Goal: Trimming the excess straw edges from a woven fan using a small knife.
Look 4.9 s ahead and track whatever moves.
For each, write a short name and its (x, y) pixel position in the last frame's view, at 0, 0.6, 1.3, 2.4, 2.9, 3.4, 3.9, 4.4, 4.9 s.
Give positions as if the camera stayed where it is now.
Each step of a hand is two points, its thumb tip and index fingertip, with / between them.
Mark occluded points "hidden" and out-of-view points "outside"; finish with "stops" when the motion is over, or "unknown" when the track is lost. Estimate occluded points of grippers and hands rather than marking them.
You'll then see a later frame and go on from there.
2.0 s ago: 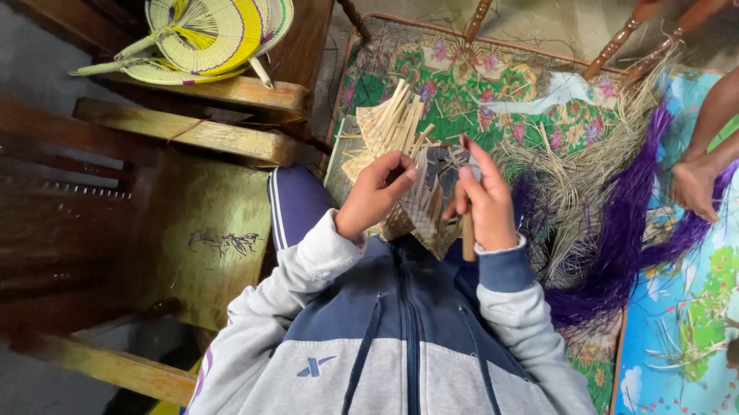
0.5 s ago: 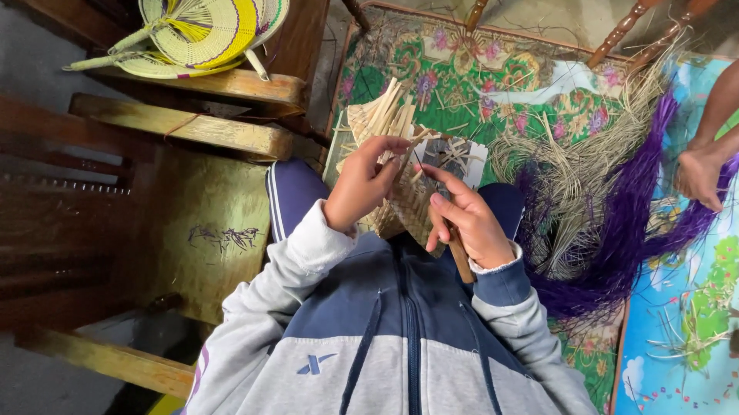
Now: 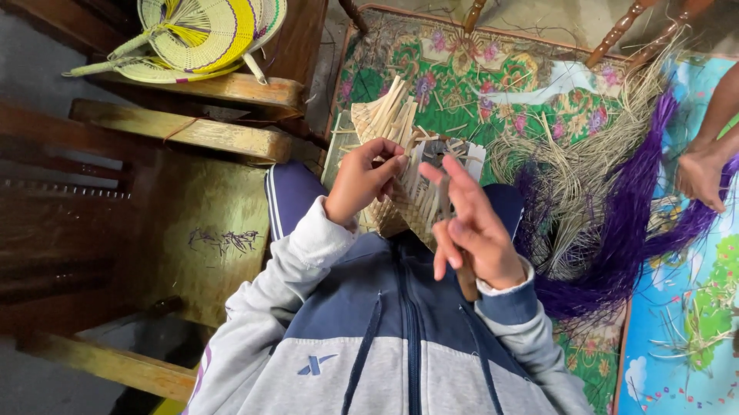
small knife with wooden handle: (455, 240) (433, 222) (428, 207) (438, 173) (441, 223) (444, 222) (447, 227) (435, 208) (483, 193)
unfinished woven straw fan: (396, 171) (393, 169) (393, 171) (389, 161) (386, 154) (385, 151) (393, 153) (390, 154) (395, 161)
left hand: (400, 160)/(403, 157) (408, 165)/(409, 165) (401, 169)/(406, 172) (372, 124)/(375, 118) (405, 178)/(397, 165) (415, 182)/(416, 173) (422, 179)/(420, 180) (413, 176)/(413, 178) (411, 179)/(412, 181)
right hand: (449, 222)/(450, 155) (424, 190)/(418, 154) (419, 195)/(408, 163) (420, 150)/(402, 120) (426, 202)/(409, 176) (433, 208)/(424, 172) (442, 198)/(445, 153) (425, 193)/(419, 162) (482, 162)/(495, 123)

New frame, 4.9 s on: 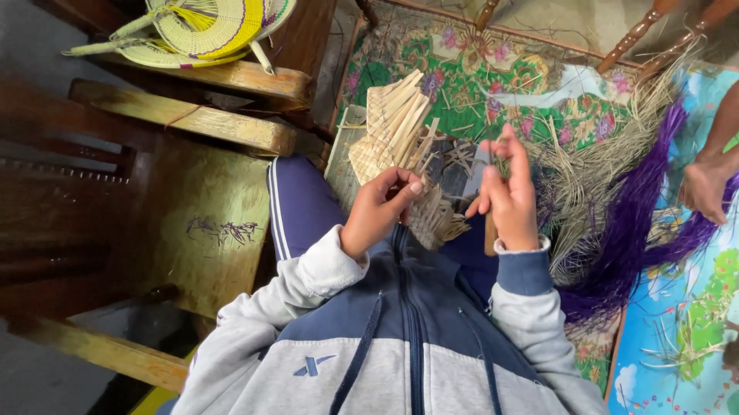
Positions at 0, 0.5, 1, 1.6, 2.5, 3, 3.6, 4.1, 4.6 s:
small knife with wooden handle: (490, 202) (448, 221) (467, 225) (455, 235) (456, 240) (449, 248) (472, 249) (458, 242) (446, 235)
left hand: (417, 184)/(418, 186) (423, 189)/(424, 186) (419, 177)/(420, 176) (435, 180)/(436, 182) (435, 186)/(434, 186) (415, 165)/(413, 151) (422, 165)/(415, 162) (433, 169)/(429, 164) (435, 175)/(435, 177)
right hand: (491, 169)/(507, 130) (437, 191)/(428, 164) (464, 190)/(466, 162) (451, 206)/(445, 173) (446, 211)/(438, 177) (437, 219)/(427, 187) (465, 214)/(470, 167) (457, 214)/(458, 163) (445, 207)/(442, 169)

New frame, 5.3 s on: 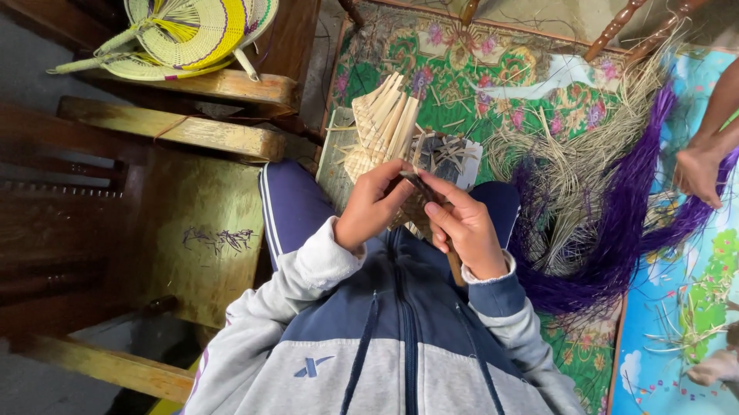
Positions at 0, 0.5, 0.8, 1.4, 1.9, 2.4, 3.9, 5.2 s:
small knife with wooden handle: (440, 221) (445, 243) (442, 239) (443, 238) (453, 235) (442, 230) (437, 228) (412, 226)
unfinished woven straw fan: (389, 161) (386, 163) (384, 163) (384, 165) (393, 164) (393, 165) (393, 169) (410, 176)
left hand: (415, 178)/(416, 177) (417, 179)/(415, 185) (403, 170)/(403, 172) (408, 171)/(407, 150) (417, 164)/(417, 163) (430, 173)/(427, 174) (406, 176)/(403, 163) (399, 171)/(382, 155)
right hand: (428, 205)/(422, 175) (431, 210)/(427, 158) (427, 213)/(418, 177) (434, 209)/(426, 172) (453, 199)/(456, 156) (441, 200)/(439, 164) (426, 206)/(422, 171) (402, 215)/(399, 178)

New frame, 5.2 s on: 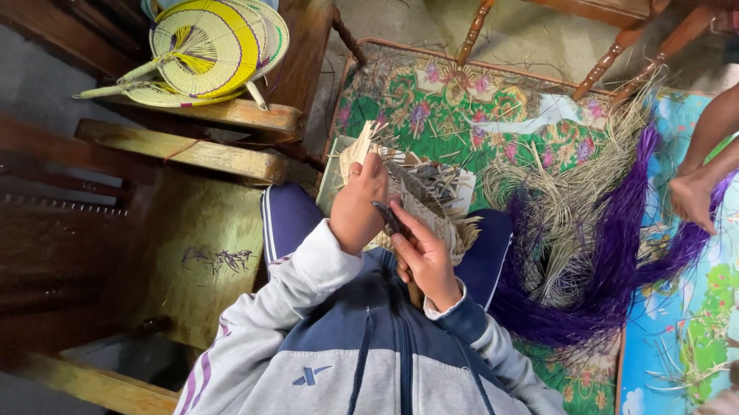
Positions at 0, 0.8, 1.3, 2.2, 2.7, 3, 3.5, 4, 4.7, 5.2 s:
small knife with wooden handle: (404, 248) (427, 248) (424, 252) (448, 259) (436, 255) (424, 254) (423, 249) (445, 249) (438, 250) (471, 239)
left hand: (394, 196)/(378, 182) (403, 188)/(405, 183) (413, 199)/(415, 196) (418, 198)/(416, 202) (410, 192)/(408, 198) (400, 195)/(387, 185) (404, 196)/(393, 184) (427, 201)/(424, 197) (422, 192)/(424, 197) (418, 199)/(421, 206)
right hand: (394, 237)/(393, 202) (428, 217)/(433, 184) (419, 222)/(427, 180) (433, 229)/(434, 187) (425, 229)/(422, 195) (416, 230)/(413, 196) (416, 230)/(418, 196) (445, 216)/(451, 186) (431, 227)/(433, 193) (471, 205)/(473, 174)

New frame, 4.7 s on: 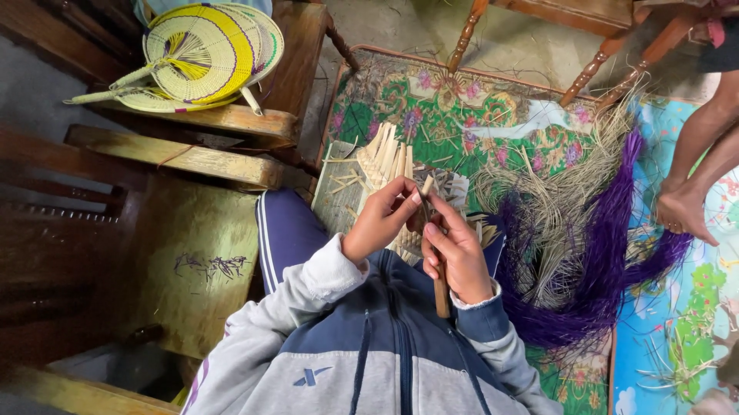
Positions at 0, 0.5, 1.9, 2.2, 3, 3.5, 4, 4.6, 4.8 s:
small knife with wooden handle: (435, 251) (468, 240) (418, 257) (417, 239) (433, 243) (431, 251) (432, 242) (435, 251) (432, 251)
unfinished woven straw fan: (397, 202) (402, 205) (408, 206) (387, 201) (381, 193) stops
left hand: (420, 195)/(421, 200) (415, 202)/(418, 209) (402, 210)/(380, 188) (391, 177)/(380, 168) (414, 213)/(409, 208) (425, 205)/(422, 199) (416, 204)/(416, 203) (412, 202)/(413, 200) (409, 202)/(409, 201)
right hand: (429, 229)/(430, 196) (467, 207)/(470, 176) (407, 237)/(402, 204) (408, 224)/(409, 190) (433, 224)/(436, 192) (429, 226)/(439, 184) (423, 226)/(423, 195) (423, 232)/(421, 193) (420, 234)/(416, 199)

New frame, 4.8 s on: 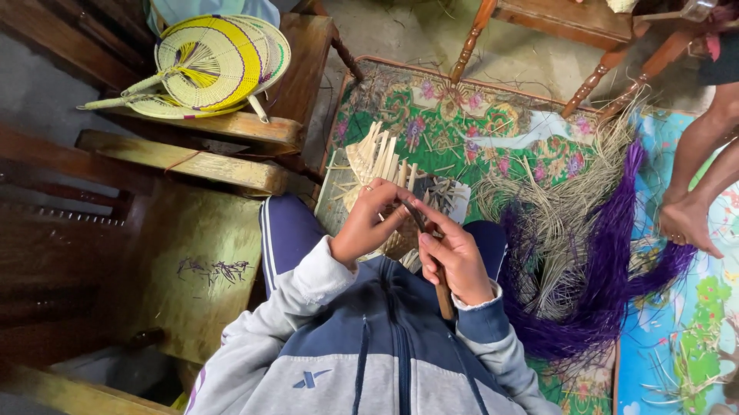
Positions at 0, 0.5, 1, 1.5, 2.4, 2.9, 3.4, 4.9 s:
small knife with wooden handle: (434, 256) (422, 264) (417, 257) (430, 247) (431, 251) (434, 250) (461, 250) (427, 256)
unfinished woven straw fan: (387, 198) (379, 206) (381, 205) (388, 203) (392, 199) (392, 199) (404, 205) (383, 205)
left hand: (411, 206)/(411, 206) (406, 194)/(394, 186) (404, 202)/(404, 174) (415, 206)/(415, 187) (425, 206)/(423, 203) (422, 205)/(418, 202) (427, 212)/(422, 210) (399, 202)/(403, 184)
right hand: (422, 239)/(419, 204) (410, 241)/(404, 210) (407, 237)/(408, 206) (429, 223)/(430, 198) (430, 228)/(432, 200) (428, 229)/(429, 199) (465, 219)/(466, 190) (418, 240)/(415, 210)

